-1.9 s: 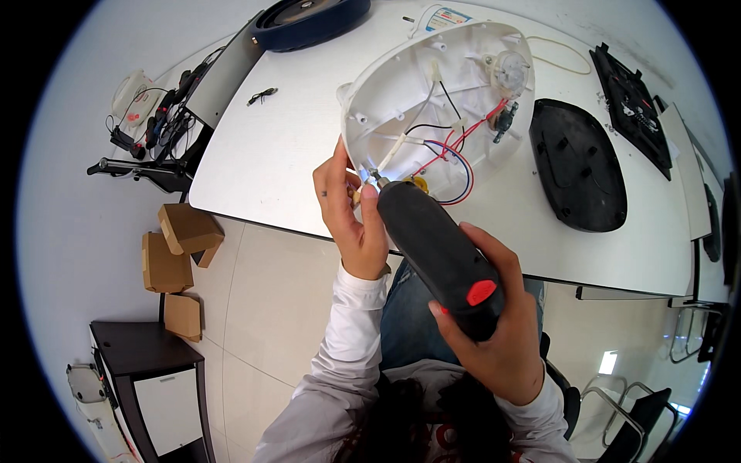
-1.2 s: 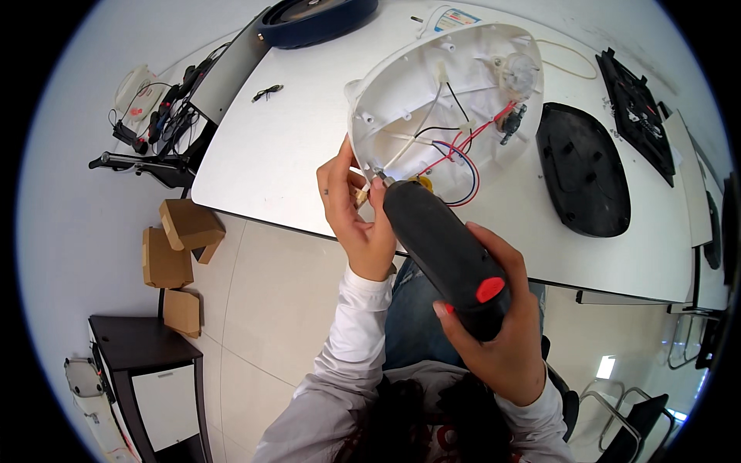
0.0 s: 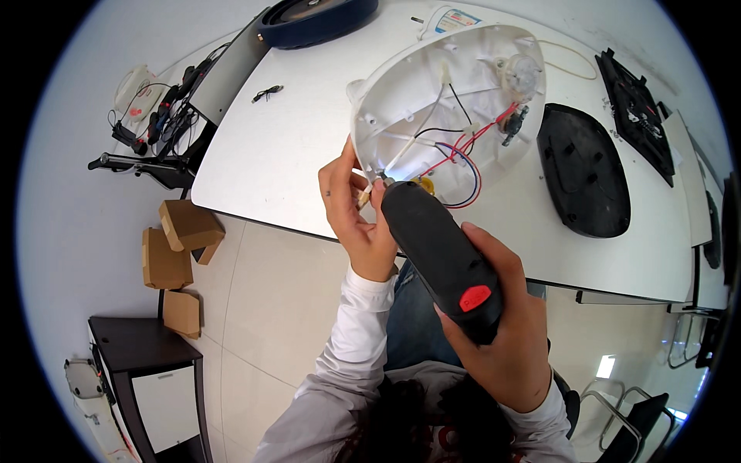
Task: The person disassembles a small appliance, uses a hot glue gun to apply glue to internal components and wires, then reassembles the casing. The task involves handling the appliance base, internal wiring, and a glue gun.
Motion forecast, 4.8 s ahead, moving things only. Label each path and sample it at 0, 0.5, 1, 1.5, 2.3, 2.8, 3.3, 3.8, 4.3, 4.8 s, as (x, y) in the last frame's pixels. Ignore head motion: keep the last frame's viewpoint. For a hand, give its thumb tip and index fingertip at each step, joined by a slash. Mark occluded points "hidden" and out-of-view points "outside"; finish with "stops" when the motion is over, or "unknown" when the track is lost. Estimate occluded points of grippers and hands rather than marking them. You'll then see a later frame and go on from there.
white plastic appliance base with wiring: (449, 113) (446, 110) (449, 115) (449, 116) (443, 119) (436, 115) (403, 61) (420, 46) (425, 43) (440, 34)
black and red electric screwdriver: (441, 255) (478, 268) (662, 260) (646, 237) hidden hidden (648, 250) stops
black oval base cover: (584, 170) (584, 170) (584, 170) (584, 170) (643, 159) (591, 169) (479, 139) (459, 135) (446, 134) (439, 125)
left hand: (383, 180)/(352, 138) (373, 187)/(344, 150) (372, 176)/(362, 161) (372, 175)/(361, 161) (363, 179)/(350, 165) (372, 176)/(356, 159) (380, 176)/(361, 142) (385, 199)/(348, 147) (390, 190)/(347, 148) (382, 191)/(343, 151)
right hand: (449, 311)/(469, 230) (484, 322)/(521, 240) (649, 273)/(677, 251) (632, 256)/(657, 226) (665, 225)/(669, 213) (689, 207)/(673, 176) (590, 105)/(562, 88) (572, 99)/(541, 84) (561, 96)/(539, 83) (544, 81)/(537, 70)

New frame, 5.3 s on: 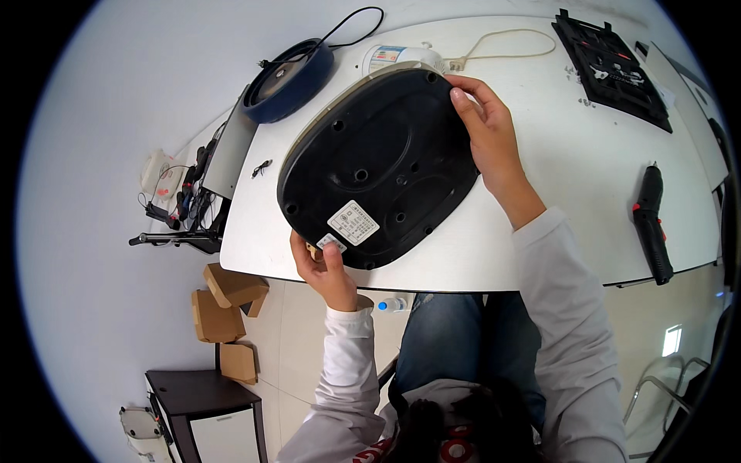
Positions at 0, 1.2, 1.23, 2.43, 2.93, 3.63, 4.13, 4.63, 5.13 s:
white plastic appliance base with wiring: (353, 88) (369, 79) (368, 79) (359, 88) (357, 91) (338, 105) (302, 122) (267, 142) (274, 145)
black oval base cover: (380, 168) (372, 170) (371, 170) (367, 174) (361, 180) (373, 176) (355, 148) (377, 145) (381, 149)
left hand: (329, 242)/(300, 216) (313, 241)/(272, 217) (313, 241)/(273, 217) (309, 247)/(272, 227) (295, 251)/(259, 233) (340, 232)/(295, 202) (294, 199)/(270, 177) (301, 179)/(280, 156) (313, 184)/(286, 155)
right hand: (454, 89)/(444, 83) (453, 91)/(446, 83) (454, 91)/(446, 84) (451, 95)/(438, 82) (447, 102)/(430, 84) (466, 103)/(449, 84) (440, 63)/(427, 58) (469, 69)/(453, 63) (475, 80)/(457, 71)

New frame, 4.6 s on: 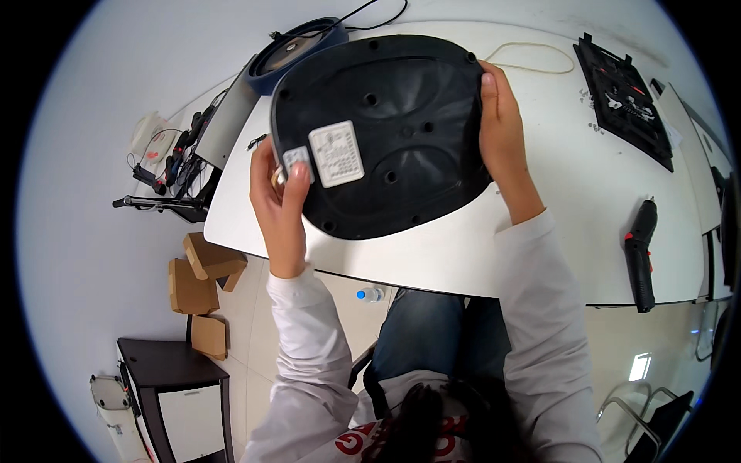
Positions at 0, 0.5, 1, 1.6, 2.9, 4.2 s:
white plastic appliance base with wiring: (274, 116) (281, 120) hidden hidden (327, 99) (320, 96)
black oval base cover: (382, 134) (387, 143) (378, 162) (374, 137) (375, 162) (366, 166)
small metal screw: hidden hidden hidden (499, 192) (499, 192) (619, 153)
left hand: (307, 160)/(284, 133) (319, 167)/(292, 133) (310, 210)/(277, 171) (273, 151)/(266, 134) (323, 225)/(283, 204) (309, 228)/(277, 209)
right hand: (492, 76)/(475, 66) (496, 87)/(477, 74) (464, 102)/(456, 84) (482, 86)/(462, 66) (504, 200)/(500, 189) (622, 151)/(622, 150)

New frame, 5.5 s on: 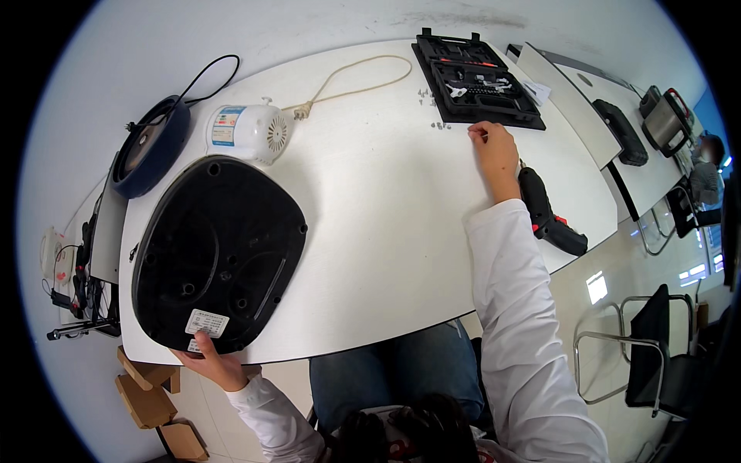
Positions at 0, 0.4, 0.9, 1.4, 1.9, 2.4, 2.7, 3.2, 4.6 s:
white plastic appliance base with wiring: hidden (159, 206) (159, 204) (162, 212) (165, 221) (156, 222) (153, 225) (153, 225) (216, 254)
black oval base cover: hidden (222, 255) (221, 255) (222, 255) (224, 255) (222, 256) (224, 254) (336, 302) (380, 258)
small metal screw: (471, 133) hidden hidden hidden hidden hidden hidden hidden (195, 332)
right hand: (473, 133)/(473, 131) (477, 131)/(479, 129) (498, 113)/(494, 110) (500, 118)/(496, 112) (483, 128)/(481, 127) (481, 124)/(481, 121) (474, 114)/(472, 110) (460, 112)/(458, 108) (232, 314)/(223, 307)

